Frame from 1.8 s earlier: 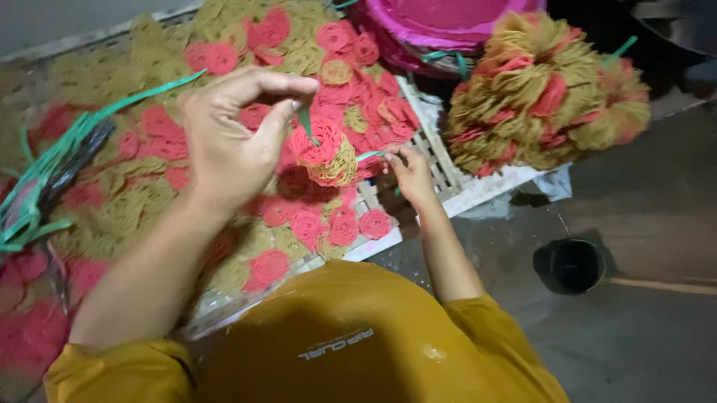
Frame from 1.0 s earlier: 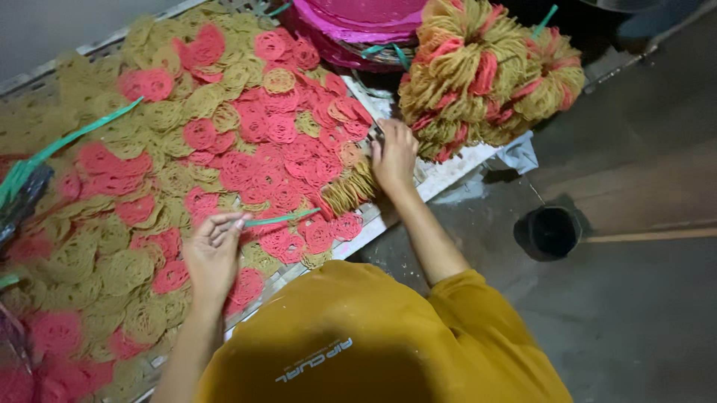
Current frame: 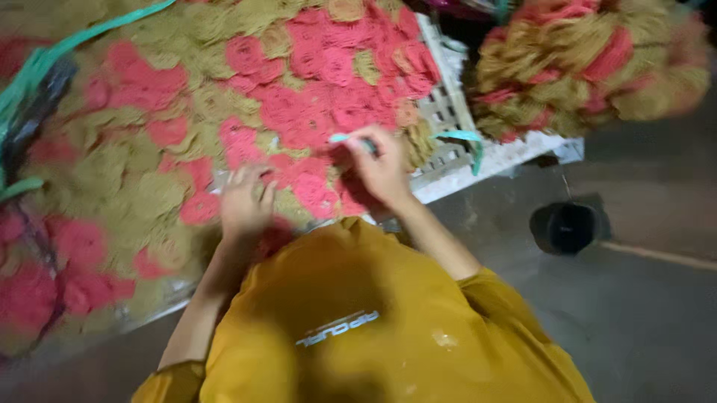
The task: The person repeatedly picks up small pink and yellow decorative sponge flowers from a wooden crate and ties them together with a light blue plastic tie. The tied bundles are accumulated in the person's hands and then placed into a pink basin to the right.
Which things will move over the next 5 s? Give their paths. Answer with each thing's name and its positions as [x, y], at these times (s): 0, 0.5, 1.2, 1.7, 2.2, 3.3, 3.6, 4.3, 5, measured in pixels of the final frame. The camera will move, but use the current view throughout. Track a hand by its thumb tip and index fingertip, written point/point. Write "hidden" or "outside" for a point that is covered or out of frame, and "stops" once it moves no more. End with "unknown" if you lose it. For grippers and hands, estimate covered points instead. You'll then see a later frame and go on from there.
green tie strung with yellow and pink rosettes: [414, 146] [384, 122] [379, 128] [351, 135] [357, 138] [374, 121] [386, 122] [368, 131] [374, 133]
yellow lacy rosette: hidden hidden [192, 65] [242, 129] [258, 128] [324, 148] hidden hidden hidden
yellow lacy rosette: hidden hidden hidden hidden [237, 126] [237, 126] [237, 126] [255, 126] [295, 133]
left hand: [274, 183]/[268, 168] [229, 125]/[203, 88] [194, 72]/[196, 69] [229, 134]/[245, 127] [253, 140]/[260, 132] [300, 121]/[292, 119] [233, 113]/[229, 78] [246, 120]/[252, 107] [280, 139]/[285, 131]
right hand: [351, 143]/[350, 143] [336, 108]/[338, 109] [316, 116]/[316, 117] [259, 134]/[262, 131] [266, 145]/[268, 140] [328, 140]/[319, 110] [341, 106]/[340, 111] [277, 129]/[281, 127] [300, 133]/[301, 128]

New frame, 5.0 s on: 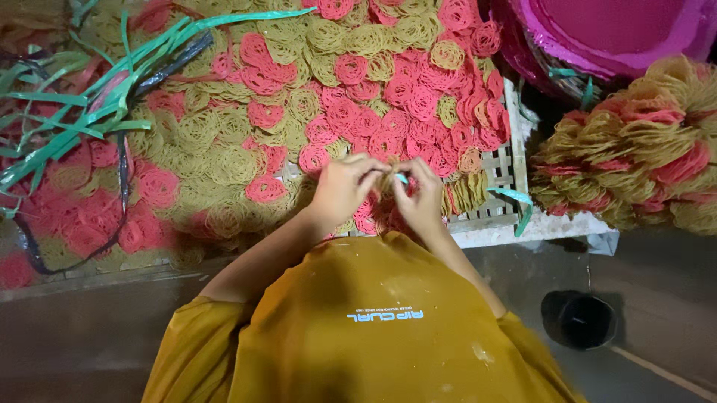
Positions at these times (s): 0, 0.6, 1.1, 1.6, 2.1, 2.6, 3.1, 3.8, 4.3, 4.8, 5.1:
green tie strung with yellow and pink rosettes: [462, 193] [466, 188] [470, 193] [453, 175] [452, 183] [456, 187] [459, 191] [463, 198] [464, 199] [461, 188] [464, 185]
yellow lacy rosette: hidden hidden [329, 33] [343, 129] [342, 146] [358, 147] [377, 154] [375, 154] [398, 167] [400, 195] hidden
left hand: [377, 175]/[383, 169] [336, 65]/[346, 31] [334, 27]/outside [334, 134]/[334, 118] [333, 152]/[325, 124] [355, 154]/[361, 139] [372, 171]/[380, 150] [371, 162]/[377, 146] [386, 167]/[394, 163] [378, 148]/[390, 139] [346, 158]/[353, 131]
right hand: [394, 174]/[395, 169] [424, 170]/[419, 172] [412, 169]/[406, 170] [375, 144]/[378, 143] [373, 157]/[376, 157] [374, 162]/[377, 161] [383, 163]/[387, 163] [390, 170]/[394, 173] [399, 171]/[397, 166] [406, 170]/[401, 173] [411, 161]/[408, 162]

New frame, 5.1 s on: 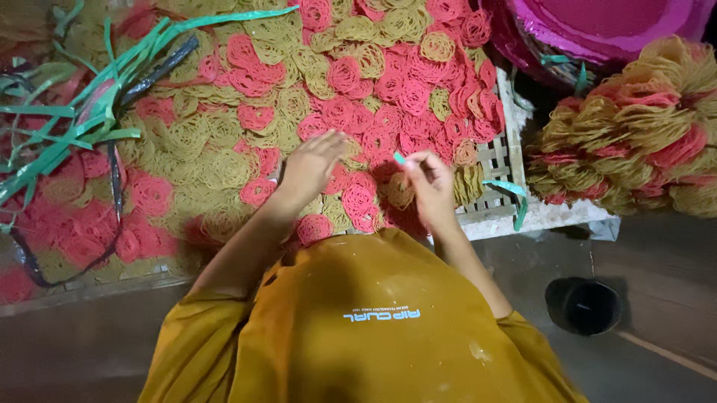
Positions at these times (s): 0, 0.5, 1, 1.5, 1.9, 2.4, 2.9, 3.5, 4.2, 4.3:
yellow lacy rosette: [350, 149] [359, 151] [377, 155] [391, 190] hidden hidden hidden hidden hidden hidden
yellow lacy rosette: hidden hidden hidden hidden hidden [304, 72] [360, 133] [382, 162] [389, 198] [390, 199]
left hand: [343, 163]/[348, 135] [350, 153]/[362, 140] [358, 167]/[373, 149] [385, 174]/[397, 154] [351, 98]/[341, 63] [329, 93]/[304, 53] [350, 124]/[362, 112] [368, 168]/[377, 157] [311, 54]/[318, 26] [308, 53]/[315, 29]
right hand: [408, 163]/[405, 164] [376, 160]/[383, 163] [378, 161]/[381, 165] [413, 167]/[411, 155] [400, 172]/[394, 174] [380, 164]/[375, 167] [384, 149]/[385, 148] [388, 170]/[390, 168] [398, 175]/[390, 179] [397, 175]/[389, 179]

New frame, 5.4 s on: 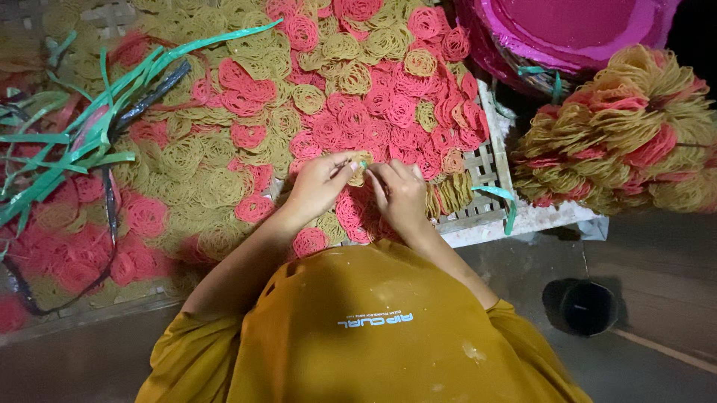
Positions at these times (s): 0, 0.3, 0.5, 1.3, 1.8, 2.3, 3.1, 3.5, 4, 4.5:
green tie strung with yellow and pink rosettes: [446, 195] [448, 194] [452, 194] [459, 185] [449, 184] [451, 195] [455, 191] [463, 188] [460, 183] [462, 175]
yellow lacy rosette: [357, 168] [363, 169] [378, 169] [392, 189] hidden hidden hidden hidden hidden hidden
yellow lacy rosette: [308, 97] [308, 97] [308, 97] [316, 90] [353, 140] [359, 157] [376, 158] [394, 184] hidden hidden
yellow lacy rosette: [353, 77] [353, 77] [353, 77] [353, 77] [353, 77] [353, 77] [353, 77] [353, 77] [363, 71] [370, 124]
left hand: [354, 164]/[362, 152] [361, 166]/[368, 160] [374, 165]/[372, 161] [313, 89]/[331, 68] [349, 138]/[355, 123] [357, 155]/[360, 136] [372, 160]/[381, 153] [390, 172]/[397, 161] [352, 76]/[371, 53] [368, 108]/[371, 104]
right hand: [370, 174]/[373, 170] [374, 172]/[378, 168] [383, 173]/[386, 169] [401, 169]/[395, 168] [376, 151]/[375, 151] [377, 163]/[379, 164] [384, 164]/[387, 164] [405, 171]/[397, 153] [394, 166]/[387, 164] [396, 140]/[397, 138]

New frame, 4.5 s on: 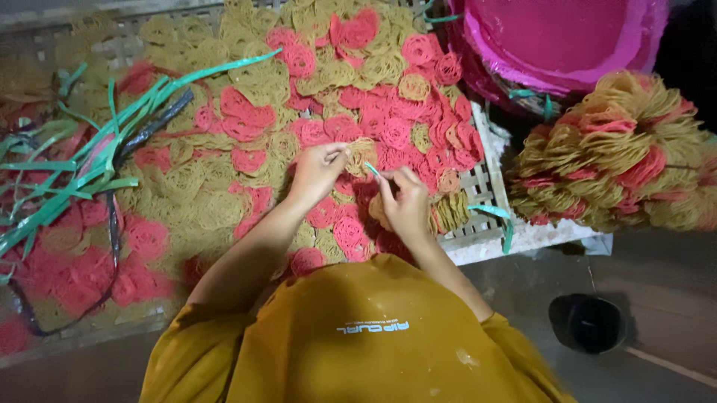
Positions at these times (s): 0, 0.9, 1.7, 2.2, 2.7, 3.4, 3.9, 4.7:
green tie strung with yellow and pink rosettes: [446, 212] [438, 228] [440, 228] [444, 226] [436, 231] [445, 220] [448, 219] [435, 233]
yellow lacy rosette: [360, 157] [368, 187] [376, 226] hidden hidden hidden hidden hidden
pink lacy rosette: hidden hidden hidden [352, 177] [353, 197] [376, 217] hidden hidden
pink lacy rosette: hidden hidden hidden [338, 138] [338, 138] [338, 138] [335, 122] [359, 185]
left hand: [353, 146]/[357, 142] [358, 197]/[362, 186] [359, 156]/[354, 128] [346, 164]/[356, 151] [349, 186]/[364, 173] [380, 182]/[390, 174] [335, 127]/[344, 113] [344, 203]/[350, 185]
right hand: [381, 177]/[383, 175] [368, 197]/[371, 199] [392, 204]/[382, 207] [378, 195]/[379, 190] [364, 200]/[368, 199] [383, 202]/[380, 200] [384, 191]/[378, 189] [361, 204]/[364, 201]

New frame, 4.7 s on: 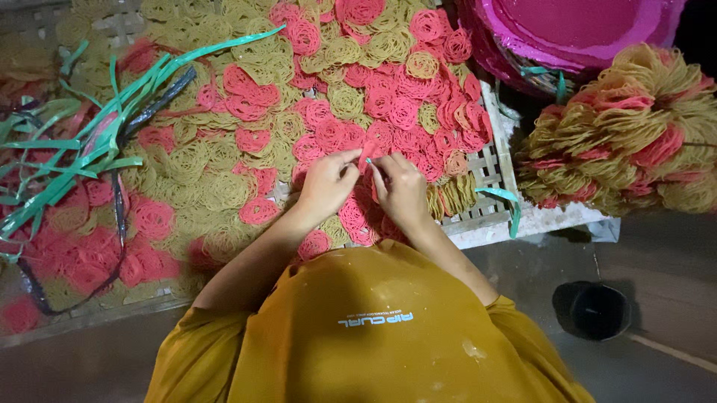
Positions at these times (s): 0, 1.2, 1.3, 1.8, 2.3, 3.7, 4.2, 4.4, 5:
green tie strung with yellow and pink rosettes: [448, 196] [441, 211] [443, 207] [444, 186] [431, 171] [437, 180] [436, 183] [437, 181] [428, 177]
yellow lacy rosette: hidden hidden hidden [282, 92] [328, 129] [342, 151] [346, 157] [349, 169] hidden
left hand: [355, 167]/[361, 149] [391, 223]/[394, 197] [384, 217]/[388, 206] [290, 116]/[294, 93] [320, 125]/[327, 115] [337, 148]/[343, 138] [329, 155]/[338, 150] [336, 160]/[341, 156] [312, 117]/[321, 85]
right hand: [373, 167]/[376, 164] [361, 219]/[354, 214] [358, 210]/[350, 203] [376, 167]/[368, 167] [346, 143]/[347, 145] [352, 161]/[353, 151] [360, 163]/[361, 149] [374, 159]/[370, 136] [344, 176]/[340, 158]

